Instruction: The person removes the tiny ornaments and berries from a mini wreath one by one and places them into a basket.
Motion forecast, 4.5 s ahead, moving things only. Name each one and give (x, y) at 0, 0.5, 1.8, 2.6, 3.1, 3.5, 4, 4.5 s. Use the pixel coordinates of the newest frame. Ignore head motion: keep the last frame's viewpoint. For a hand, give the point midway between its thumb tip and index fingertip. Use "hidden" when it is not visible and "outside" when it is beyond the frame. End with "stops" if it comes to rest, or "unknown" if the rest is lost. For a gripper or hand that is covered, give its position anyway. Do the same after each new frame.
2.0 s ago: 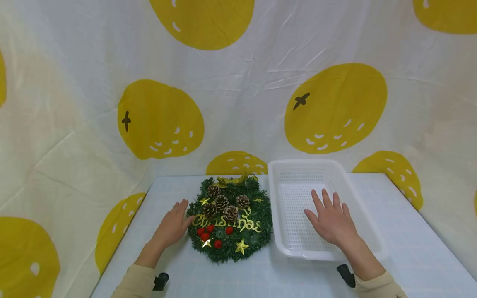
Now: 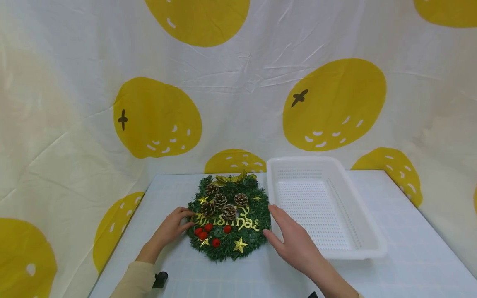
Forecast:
small red berry: (227, 228) (227, 228) (227, 228) (227, 228) (227, 228) (227, 226) (224, 218) (236, 195)
right hand: (266, 220) (242, 232) (226, 232) (225, 232) (225, 232) (225, 231) (222, 222) (233, 199)

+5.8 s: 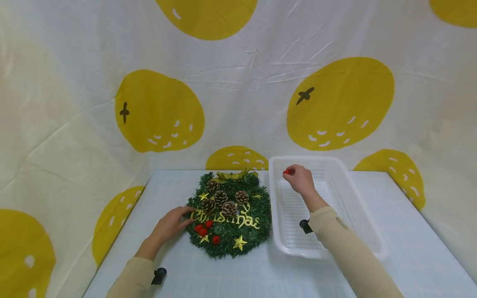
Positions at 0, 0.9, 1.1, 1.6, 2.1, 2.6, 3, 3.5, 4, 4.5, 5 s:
small red berry: (286, 173) (282, 185) (282, 188) (281, 188) (281, 190) (285, 197) stops
right hand: (285, 174) (281, 189) (280, 192) (280, 192) (280, 192) (281, 185) (275, 181) (248, 202) (226, 229) (215, 239) (210, 243)

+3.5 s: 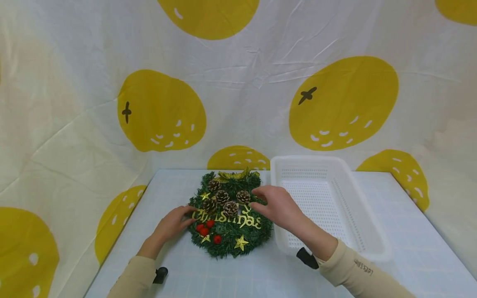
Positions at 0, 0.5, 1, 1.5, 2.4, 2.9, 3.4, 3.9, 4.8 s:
small red berry: (217, 239) (217, 239) (217, 239) (217, 239) (216, 239) (216, 239) (216, 240) (216, 237) (225, 205)
right hand: (249, 202) (227, 229) (216, 239) (211, 243) (213, 241) (213, 244) (215, 244) (212, 240) (223, 208)

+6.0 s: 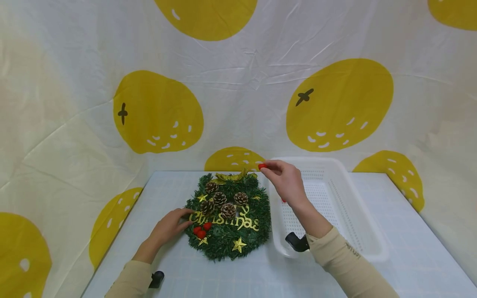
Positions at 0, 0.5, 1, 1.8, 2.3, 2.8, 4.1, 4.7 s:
small red berry: (262, 166) (272, 166) (282, 169) (286, 179) (287, 185) (288, 189) (289, 194) (289, 194)
right hand: (260, 168) (271, 166) (281, 169) (286, 178) (286, 186) (286, 191) (283, 181) (258, 191)

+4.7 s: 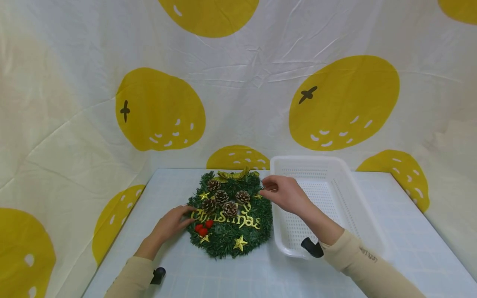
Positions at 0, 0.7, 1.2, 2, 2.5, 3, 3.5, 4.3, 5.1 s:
white-tipped brown pine cone: (230, 209) (230, 209) (230, 209) (230, 209) (229, 208) (229, 208) (230, 208) (231, 193) (246, 173)
right hand: (259, 190) (232, 218) (227, 217) (230, 210) (228, 210) (227, 208) (227, 208) (225, 192) (240, 171)

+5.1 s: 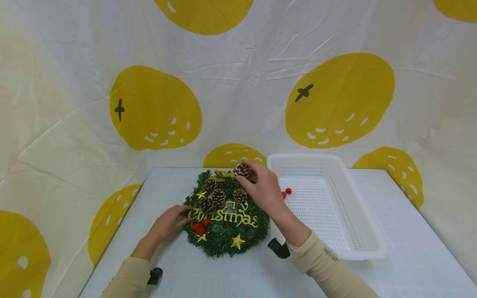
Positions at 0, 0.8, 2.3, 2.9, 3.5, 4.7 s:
white-tipped brown pine cone: (243, 171) (276, 161) (301, 180) (300, 184) (299, 188) (299, 188)
right hand: (237, 170) (271, 159) (301, 182) (301, 185) (298, 177) (241, 203)

